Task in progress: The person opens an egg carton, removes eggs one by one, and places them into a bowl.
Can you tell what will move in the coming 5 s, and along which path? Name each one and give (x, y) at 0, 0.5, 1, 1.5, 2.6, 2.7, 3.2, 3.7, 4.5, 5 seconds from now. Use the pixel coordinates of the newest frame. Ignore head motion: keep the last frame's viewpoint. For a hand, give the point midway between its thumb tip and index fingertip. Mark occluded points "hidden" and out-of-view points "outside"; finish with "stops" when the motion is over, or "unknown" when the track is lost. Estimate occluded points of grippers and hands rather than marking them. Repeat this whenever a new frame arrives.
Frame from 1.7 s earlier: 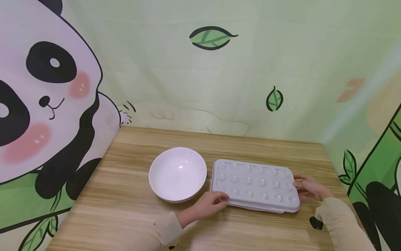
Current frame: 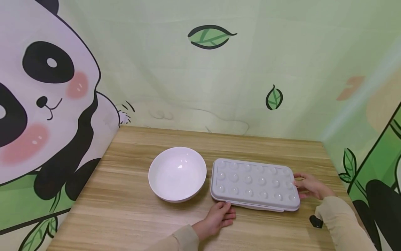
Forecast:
left hand: (226, 198) (227, 197) (226, 197) (227, 196) (241, 201) (243, 201) (247, 198) (247, 199) (247, 201) (245, 207)

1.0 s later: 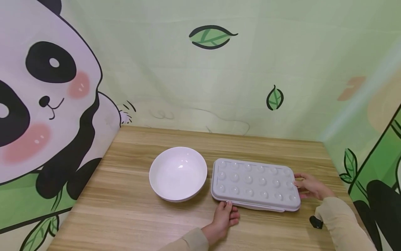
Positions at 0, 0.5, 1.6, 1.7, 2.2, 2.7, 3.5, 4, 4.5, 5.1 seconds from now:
left hand: (227, 197) (227, 196) (242, 201) (243, 201) (248, 198) (247, 199) (248, 201) (245, 207) (236, 195) (222, 187)

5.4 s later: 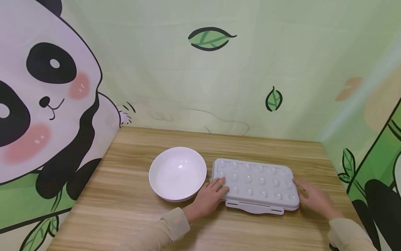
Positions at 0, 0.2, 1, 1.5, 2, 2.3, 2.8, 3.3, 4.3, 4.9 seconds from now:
white plastic egg carton with hinged lid: (254, 183) (254, 182) (257, 178) (260, 172) (261, 166) (261, 160) (260, 154) (259, 147) (253, 143) (252, 146)
left hand: (221, 187) (220, 188) (220, 182) (222, 170) (214, 158) (215, 156) (215, 152) stops
right hand: (286, 181) (286, 183) (290, 183) (293, 176) (294, 169) (292, 163) (292, 157) (292, 152) (287, 148) (282, 148)

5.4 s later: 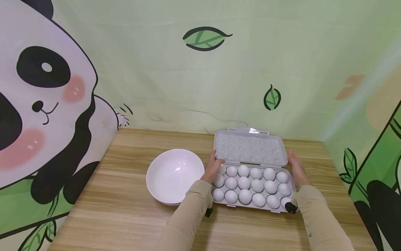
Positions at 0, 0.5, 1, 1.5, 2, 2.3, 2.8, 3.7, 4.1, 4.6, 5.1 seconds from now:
white egg: (222, 169) (222, 169) (222, 169) (222, 169) (222, 169) (223, 170) (223, 168) (209, 157) (188, 159) (179, 168) (178, 175)
left hand: (216, 151) (216, 151) (217, 153) (221, 160) (219, 164) (219, 164) (219, 164) (209, 151) (190, 153) (181, 160) (179, 165)
right hand: (280, 150) (279, 151) (285, 155) (284, 168) (282, 176) (280, 179) (280, 180) (282, 182) stops

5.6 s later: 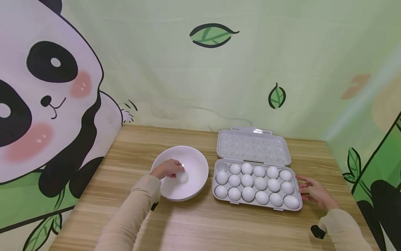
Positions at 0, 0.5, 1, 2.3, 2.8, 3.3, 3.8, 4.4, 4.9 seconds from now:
white egg: (222, 177) (222, 177) (222, 177) (223, 177) (225, 175) (221, 157) (198, 150) (186, 162) (185, 171)
left hand: (183, 167) (182, 169) (184, 161) (219, 173) (221, 171) (219, 156) (198, 150) (186, 160) (184, 164)

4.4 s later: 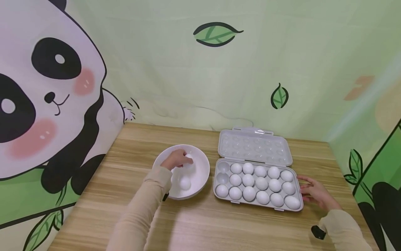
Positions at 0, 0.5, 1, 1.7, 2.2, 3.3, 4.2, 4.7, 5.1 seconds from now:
white egg: (187, 160) (187, 169) (186, 170) (192, 172) stops
white egg: (221, 190) (221, 190) (221, 190) (221, 190) (221, 190) (224, 190) (215, 166) (196, 158) (192, 160)
left hand: (187, 159) (186, 163) (185, 163) (200, 155) (219, 174) (221, 187) (214, 160) (195, 153) (191, 154)

